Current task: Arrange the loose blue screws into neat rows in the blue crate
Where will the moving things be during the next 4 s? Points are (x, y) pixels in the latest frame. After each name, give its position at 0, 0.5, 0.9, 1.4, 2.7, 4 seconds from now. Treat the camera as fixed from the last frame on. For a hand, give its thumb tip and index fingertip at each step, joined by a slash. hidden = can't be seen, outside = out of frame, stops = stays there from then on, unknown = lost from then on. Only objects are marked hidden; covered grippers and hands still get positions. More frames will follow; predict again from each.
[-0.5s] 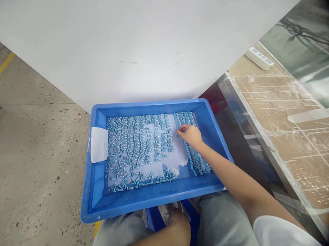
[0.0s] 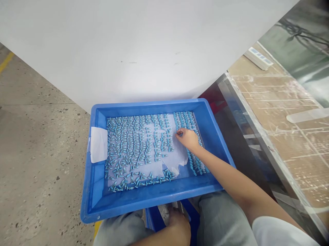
small blue screw: hidden hidden (167, 136) (178, 137) (178, 137) hidden
left hand: (185, 232)/(185, 217) (185, 237)/(185, 217) (183, 244)/(185, 217) (183, 243)/(186, 218) unknown
right hand: (178, 135)/(177, 133) (175, 136)/(176, 135) (168, 136)/(169, 134) (180, 136)/(181, 136) (179, 136)/(182, 136) (177, 141)/(177, 139)

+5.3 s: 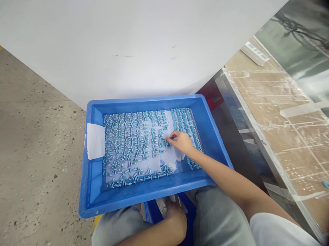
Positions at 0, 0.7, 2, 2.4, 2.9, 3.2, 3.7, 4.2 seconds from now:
small blue screw: (167, 139) (176, 138) hidden hidden hidden hidden hidden hidden
small blue screw: hidden (167, 142) (171, 144) (178, 140) (177, 140) hidden hidden hidden
small blue screw: hidden (168, 146) (168, 146) (168, 146) (168, 146) (166, 148) (177, 145) (178, 142)
left hand: (187, 220)/(178, 208) (177, 237)/(184, 215) (179, 236)/(181, 211) stops
right hand: (167, 139)/(171, 139) (178, 138)/(179, 138) (175, 143)/(175, 143) (179, 139)/(179, 139) (177, 140)/(178, 140) (167, 147)/(170, 146) (179, 146)/(180, 145) (179, 142)/(181, 142)

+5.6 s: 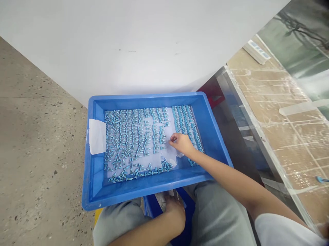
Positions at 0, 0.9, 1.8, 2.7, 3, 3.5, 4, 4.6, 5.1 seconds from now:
small blue screw: (169, 141) (178, 141) hidden hidden hidden hidden hidden hidden hidden
small blue screw: hidden (166, 125) (166, 124) (179, 145) (178, 143) (179, 143) hidden hidden hidden
left hand: (178, 228)/(180, 204) (179, 227)/(182, 206) (176, 232)/(181, 203) (178, 224)/(180, 203) (177, 225)/(180, 203) (177, 227)/(179, 202) (189, 218)/(192, 211) (179, 146)/(178, 140) (182, 142)/(180, 140)
right hand: (171, 142)/(171, 142) (180, 141)/(181, 141) (168, 124)/(168, 123) (180, 146)/(180, 147) (180, 145)/(179, 145) (181, 144)/(181, 144) (197, 143)/(197, 143) (231, 210)/(227, 208) (233, 206)/(231, 207)

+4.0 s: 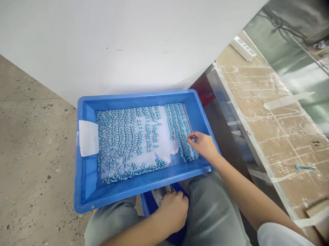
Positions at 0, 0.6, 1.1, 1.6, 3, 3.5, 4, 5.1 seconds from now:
left hand: (182, 212)/(185, 205) (172, 143)/(171, 137) (175, 139)/(173, 137) (175, 140)/(173, 137) (175, 137)/(173, 135) (174, 135)/(174, 134) (173, 134)/(174, 134) (174, 139)/(173, 137)
right hand: (189, 140)/(189, 139) (221, 201)/(217, 199) (223, 197)/(221, 198) stops

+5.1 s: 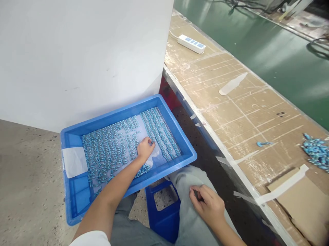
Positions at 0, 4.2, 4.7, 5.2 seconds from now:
small blue screw: hidden (139, 168) (147, 156) (153, 146)
right hand: (193, 190)/(192, 191) (140, 171)/(140, 167) (147, 155)/(147, 156) (153, 146)/(155, 147)

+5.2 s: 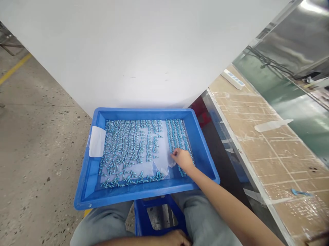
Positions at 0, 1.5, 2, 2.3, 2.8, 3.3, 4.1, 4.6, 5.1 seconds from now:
small blue screw: hidden hidden hidden hidden (162, 173) (167, 171) (173, 160) hidden hidden
small blue screw: hidden hidden hidden hidden hidden hidden hidden (161, 177) (171, 166)
right hand: (173, 154)/(174, 156) (174, 158)/(172, 159) (173, 157)/(173, 159) (173, 157)/(174, 161) (164, 173)/(164, 175) (168, 173)/(168, 172) (173, 160)/(176, 162) (162, 181)/(163, 178) (175, 166)/(177, 166)

